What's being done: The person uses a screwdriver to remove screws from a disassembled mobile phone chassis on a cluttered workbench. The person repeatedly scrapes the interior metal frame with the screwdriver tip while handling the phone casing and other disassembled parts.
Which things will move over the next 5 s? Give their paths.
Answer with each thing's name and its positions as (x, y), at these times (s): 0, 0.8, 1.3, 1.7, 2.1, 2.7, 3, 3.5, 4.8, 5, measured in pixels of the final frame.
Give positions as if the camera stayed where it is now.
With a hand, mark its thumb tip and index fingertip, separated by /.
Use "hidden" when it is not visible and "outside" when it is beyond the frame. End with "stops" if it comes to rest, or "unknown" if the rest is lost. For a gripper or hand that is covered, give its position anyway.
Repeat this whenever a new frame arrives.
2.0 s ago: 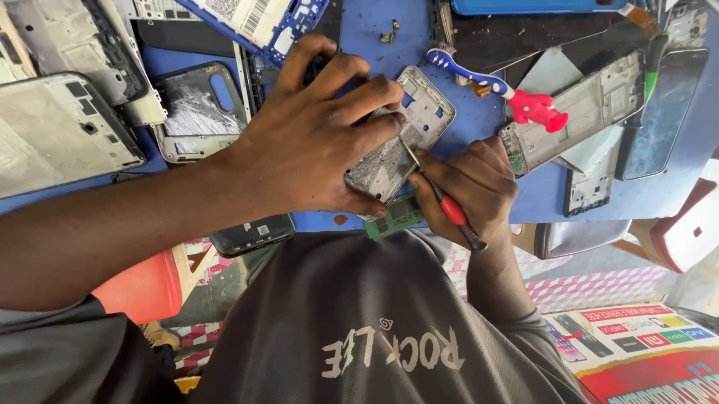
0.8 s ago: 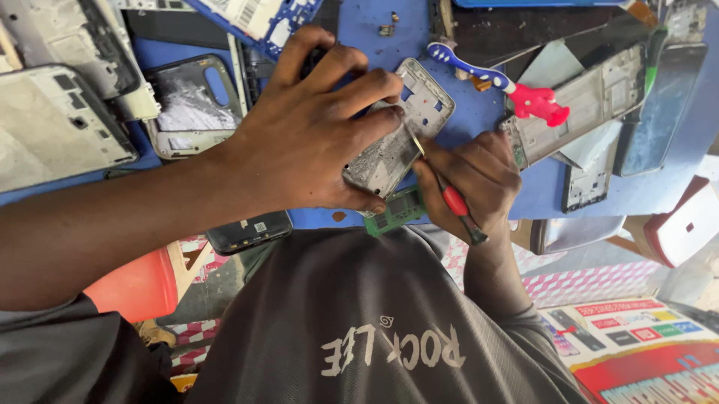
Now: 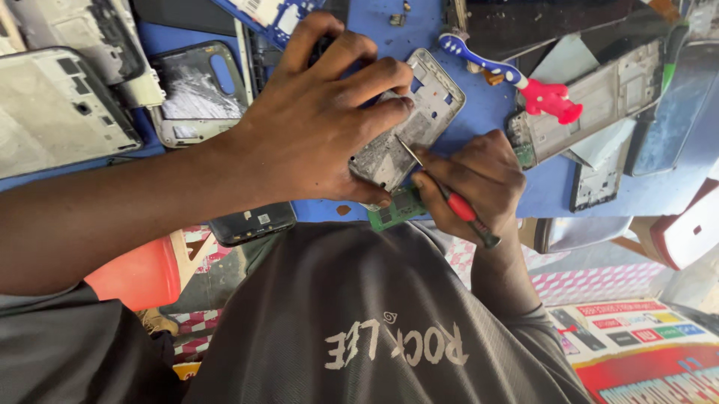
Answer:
red and black screwdriver: (452, 198) (457, 189) (453, 193) (448, 204) (444, 208) (454, 195) (452, 189) (449, 191) (455, 179) (456, 187)
right hand: (419, 164)/(428, 144) (416, 172)/(426, 147) (412, 177)/(421, 151) (407, 179)/(416, 152) (401, 189)/(408, 164) (409, 182)/(418, 156) (409, 178)/(419, 156) (407, 179)/(416, 154) (413, 166)/(426, 146) (412, 161)/(426, 147)

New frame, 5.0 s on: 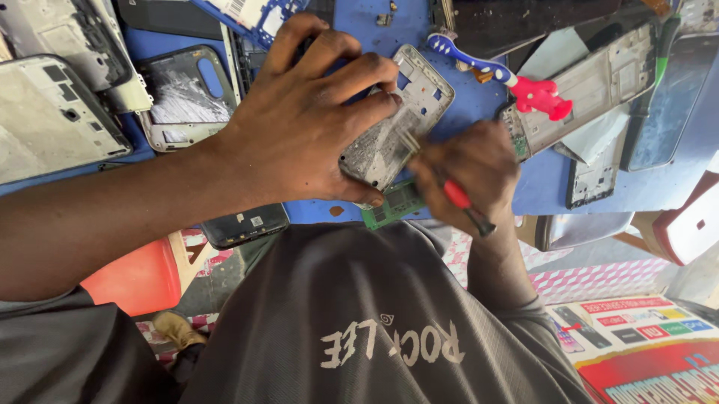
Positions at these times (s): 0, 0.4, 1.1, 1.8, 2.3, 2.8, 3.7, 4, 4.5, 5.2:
red and black screwdriver: (451, 186) (441, 191) (450, 172) (448, 174) (451, 177) (447, 181) (445, 179) (442, 180) (448, 177) (456, 168)
right hand: (407, 161)/(420, 146) (406, 162)/(417, 143) (409, 155)/(421, 138) (412, 156)/(420, 134) (409, 151)/(421, 132) (412, 152)/(422, 133) (412, 150)/(423, 131) (410, 151)/(421, 133) (413, 149)/(423, 128) (420, 142)/(431, 118)

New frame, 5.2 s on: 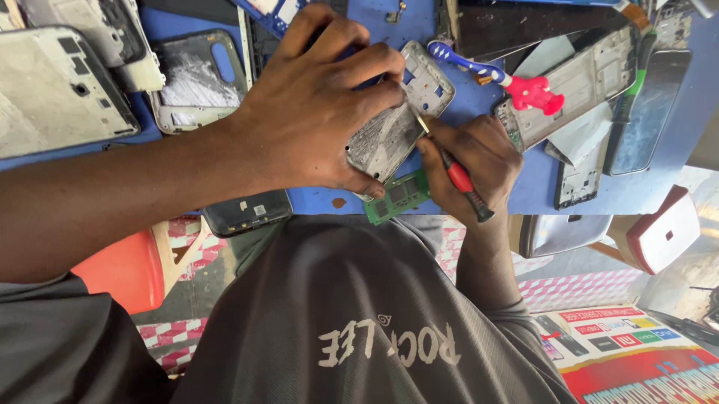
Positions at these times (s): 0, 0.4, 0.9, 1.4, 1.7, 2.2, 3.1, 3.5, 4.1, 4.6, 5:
red and black screwdriver: (452, 167) (451, 169) (453, 167) (450, 174) (451, 175) (452, 172) (481, 178) (477, 181) (444, 189) (442, 196) (433, 196)
silver metal phone chassis: (398, 116) (399, 116) (399, 116) (398, 117) (396, 117) (396, 115) (392, 126) (380, 125) (379, 123) (379, 125) (377, 131)
left hand: (369, 191)/(389, 95) (369, 190)/(388, 97) (368, 190)/(387, 97) (367, 191)/(389, 99) (367, 195)/(387, 98) (366, 192)/(387, 100) (361, 200)/(403, 98) (366, 200)/(400, 77) (367, 197)/(397, 79) (364, 198)/(397, 87) (360, 208)/(399, 94)
right hand: (417, 142)/(429, 118) (417, 143)/(428, 121) (419, 144)/(429, 124) (416, 147)/(426, 125) (417, 146)/(427, 127) (413, 149)/(423, 127) (447, 149)/(466, 126) (444, 156)/(455, 137) (406, 169)/(418, 147) (395, 179)/(406, 156) (392, 177)/(403, 151)

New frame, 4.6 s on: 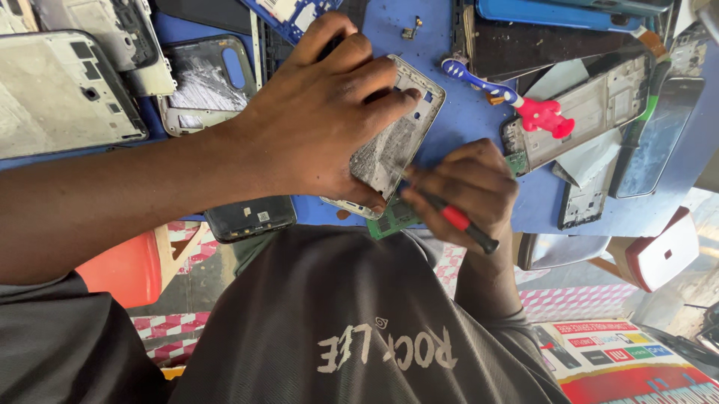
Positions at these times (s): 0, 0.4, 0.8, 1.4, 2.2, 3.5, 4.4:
red and black screwdriver: (446, 210) (436, 209) (442, 208) (444, 202) (471, 208) (454, 188) (455, 189)
left hand: (368, 207)/(407, 99) (363, 217)/(408, 107) (360, 226)/(411, 115) (358, 226)/(410, 116) (374, 206)/(412, 102) (338, 223)/(446, 113) (338, 225)/(451, 107)
right hand: (399, 190)/(412, 168) (396, 187)/(409, 163) (401, 186)/(412, 162) (403, 185)/(413, 161) (435, 178)/(450, 159) (418, 177)/(425, 166) (418, 174)/(430, 171)

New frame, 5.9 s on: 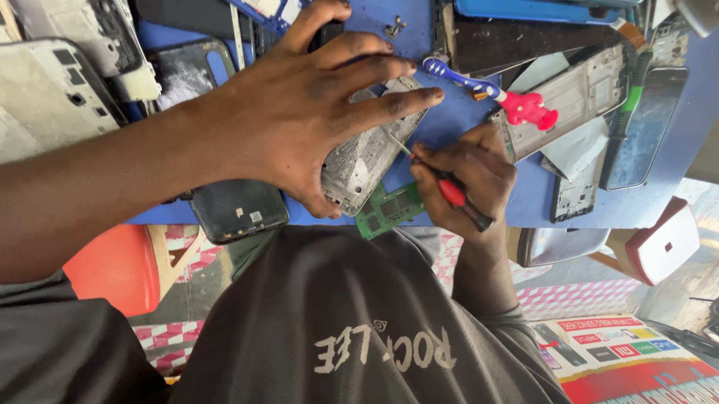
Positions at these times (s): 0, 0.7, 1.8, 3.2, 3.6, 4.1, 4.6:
left hand: (333, 217)/(432, 98) (331, 222)/(431, 100) (332, 222)/(437, 108) (330, 222)/(437, 115) stops
right hand: (407, 174)/(419, 163) (413, 172)/(422, 160) (417, 153)/(429, 153) (417, 155)/(429, 151) (412, 159)/(422, 149) (410, 167)/(418, 157) (411, 161)/(423, 151)

